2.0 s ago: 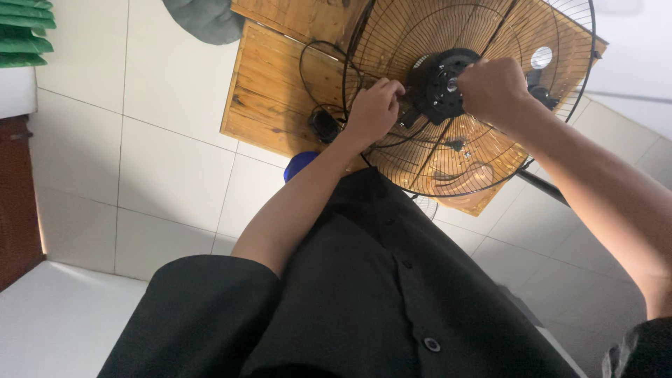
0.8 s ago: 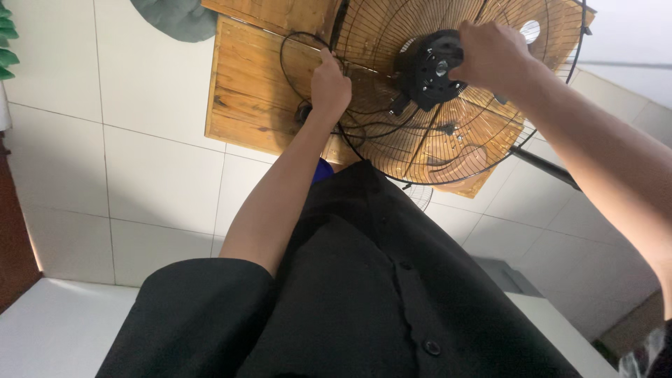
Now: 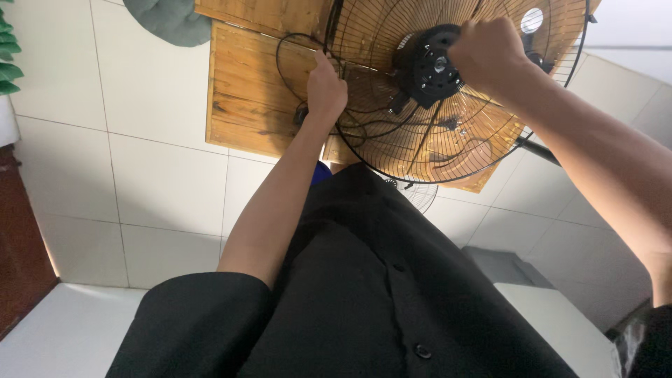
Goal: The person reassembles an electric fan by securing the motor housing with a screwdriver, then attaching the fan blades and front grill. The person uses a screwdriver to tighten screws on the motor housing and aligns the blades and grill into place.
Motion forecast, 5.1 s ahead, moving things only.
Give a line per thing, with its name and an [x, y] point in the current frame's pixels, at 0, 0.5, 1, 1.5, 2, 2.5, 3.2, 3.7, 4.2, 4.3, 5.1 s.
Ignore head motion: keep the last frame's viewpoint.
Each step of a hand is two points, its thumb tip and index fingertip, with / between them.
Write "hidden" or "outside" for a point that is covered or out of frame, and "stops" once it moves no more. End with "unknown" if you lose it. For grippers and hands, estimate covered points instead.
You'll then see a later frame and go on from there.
black-handled screwdriver: [454, 44] [461, 42] [467, 40] [468, 41] [469, 42] [470, 43] [462, 48] hidden hidden hidden hidden
right hand: [469, 64]/[478, 58] [451, 55]/[481, 54] [460, 39]/[481, 41] [472, 63]/[477, 56] [453, 56]/[478, 41] [453, 39]/[459, 49] [447, 45]/[460, 59] [468, 69]/[477, 64] [447, 49]/[470, 51] [461, 60]/[471, 40] [469, 67]/[470, 51]

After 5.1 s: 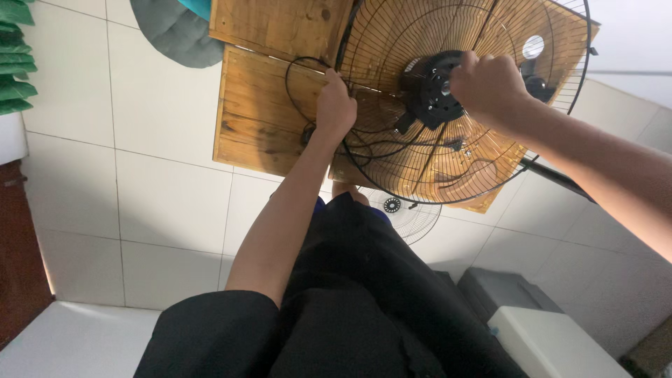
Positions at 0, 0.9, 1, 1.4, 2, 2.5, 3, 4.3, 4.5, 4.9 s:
black-handled screwdriver: hidden hidden hidden hidden [472, 68] [454, 72] [469, 59] [462, 69] [451, 67] [456, 67]
left hand: [347, 99]/[336, 77] [347, 100]/[334, 78] [347, 101]/[335, 78] [344, 98]/[330, 74] stops
right hand: [476, 96]/[477, 80] [474, 95]/[481, 86] [465, 89]/[476, 92] [452, 80]/[477, 73] [468, 55]/[472, 70] [463, 91]/[457, 70] [456, 73]/[472, 71] [458, 68]/[459, 83] [455, 72]/[466, 80] [463, 86]/[474, 85]

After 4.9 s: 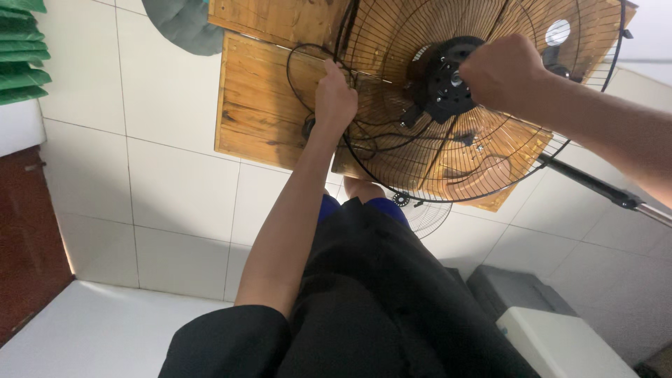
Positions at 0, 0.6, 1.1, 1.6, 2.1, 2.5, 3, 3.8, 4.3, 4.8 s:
black fan motor with round wire grill: [456, 78] [456, 77] [456, 76] [456, 78] [455, 81] [458, 78] [473, 76] [453, 75] [464, 76] [482, 82]
black-handled screwdriver: [474, 59] [483, 58] [490, 58] hidden hidden hidden [470, 172] [429, 94] [444, 156] [472, 163]
left hand: [348, 88]/[336, 64] [349, 89]/[339, 67] [349, 90]/[338, 66] [350, 89]/[339, 66] [350, 92]/[341, 70] [345, 88]/[336, 64] [432, 137]/[427, 134] [438, 93]/[431, 107] [455, 135]/[456, 148] [485, 143]/[483, 155]
right hand: [480, 80]/[493, 79] [491, 78]/[496, 56] [479, 49]/[478, 61] [491, 79]/[495, 60] [471, 73]/[490, 78] [483, 78]/[500, 82] [472, 186]/[459, 182] [524, 148]/[514, 145] [498, 150]/[499, 147] [481, 148]/[485, 149]

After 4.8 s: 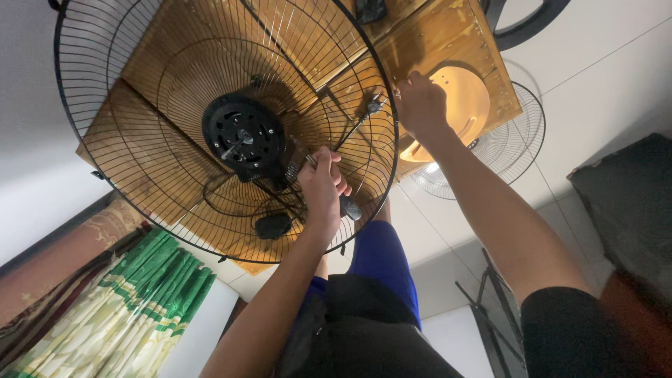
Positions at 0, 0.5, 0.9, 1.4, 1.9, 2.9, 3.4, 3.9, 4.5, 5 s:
black fan motor with round wire grill: [244, 135] [242, 134] [240, 130] [237, 133] [239, 127] [236, 127] [198, 148] [241, 128] [256, 113] [254, 117]
black-handled screwdriver: [328, 181] [313, 183] [282, 191] [262, 202] [249, 202] [252, 208] [232, 209] [260, 115] [242, 118] [240, 120]
small silver screw: hidden [407, 84] [343, 112] [186, 121] [191, 118] [200, 113] [132, 158] [132, 158] [170, 130] [165, 130]
left hand: [325, 150]/[338, 159] [309, 154]/[323, 164] [273, 166]/[288, 174] [239, 174]/[254, 179] [234, 180]/[249, 185] [234, 186]/[250, 192] [201, 185]/[229, 188] [218, 104]/[205, 85] [245, 86]/[242, 84] [247, 90]/[240, 88]
right hand: [396, 97]/[403, 91] [405, 82]/[412, 84] [390, 83]/[393, 79] [227, 108]/[228, 101] [253, 101]/[250, 92] [229, 86]/[238, 87] [258, 201]/[271, 193] [265, 133]/[262, 104] [247, 131]/[241, 106] [246, 134]/[246, 116]

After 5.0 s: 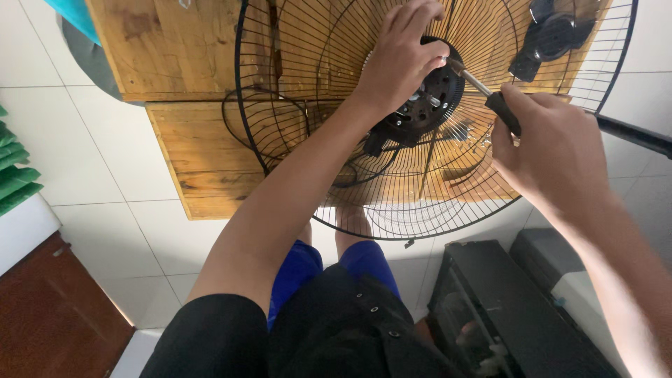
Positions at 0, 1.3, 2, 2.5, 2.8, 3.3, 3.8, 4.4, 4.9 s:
black fan motor with round wire grill: [424, 91] [420, 90] [421, 90] [423, 90] [424, 90] [418, 90] [417, 88] [446, 97] [443, 81]
black-handled screwdriver: [496, 102] [486, 73] [482, 69] [485, 66] [487, 67] [472, 64] [479, 56] [476, 65] [490, 49]
small silver screw: [445, 60] [430, 54] [430, 54] [436, 53] [438, 52] hidden hidden hidden hidden
left hand: [445, 64]/[439, 56] [442, 59]/[432, 55] [440, 60]/[435, 51] [445, 66]/[443, 51] [444, 63]/[444, 52] [448, 62]/[454, 52] [450, 59]/[452, 52] [478, 76]/[494, 46] [479, 63]/[495, 29]
right hand: [502, 121]/[504, 102] [509, 97]/[526, 74] [490, 79]/[518, 75] [495, 76]/[528, 51] [517, 93]/[521, 64] [503, 98]/[495, 55] [475, 97]/[469, 52] [475, 93]/[502, 67] [481, 77]/[520, 52]

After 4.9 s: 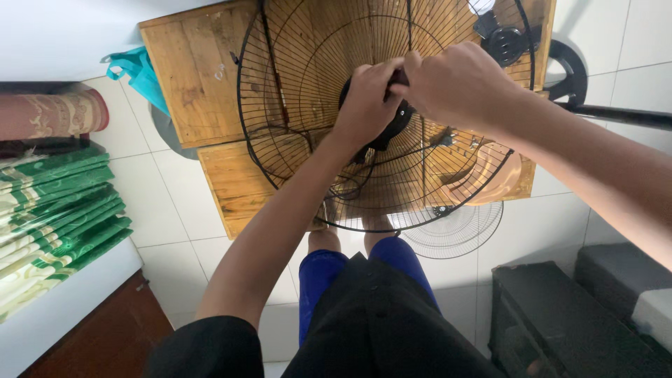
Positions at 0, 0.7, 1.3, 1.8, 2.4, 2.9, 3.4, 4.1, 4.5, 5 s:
black-handled screwdriver: [400, 77] [396, 66] [405, 81] [398, 75] [406, 85] [397, 75] [394, 83] [390, 84] [392, 80] [414, 82]
left hand: [404, 88]/[406, 63] [400, 80]/[398, 57] [392, 83]/[395, 69] [368, 114]/[349, 70] stops
right hand: [397, 96]/[426, 74] [386, 88]/[416, 55] [411, 99]/[436, 75] [395, 80]/[431, 75] [397, 92]/[434, 108] [395, 85]/[418, 90] [415, 97]/[429, 90] [410, 96]/[431, 100] [404, 105]/[423, 76] [415, 84]/[430, 82]

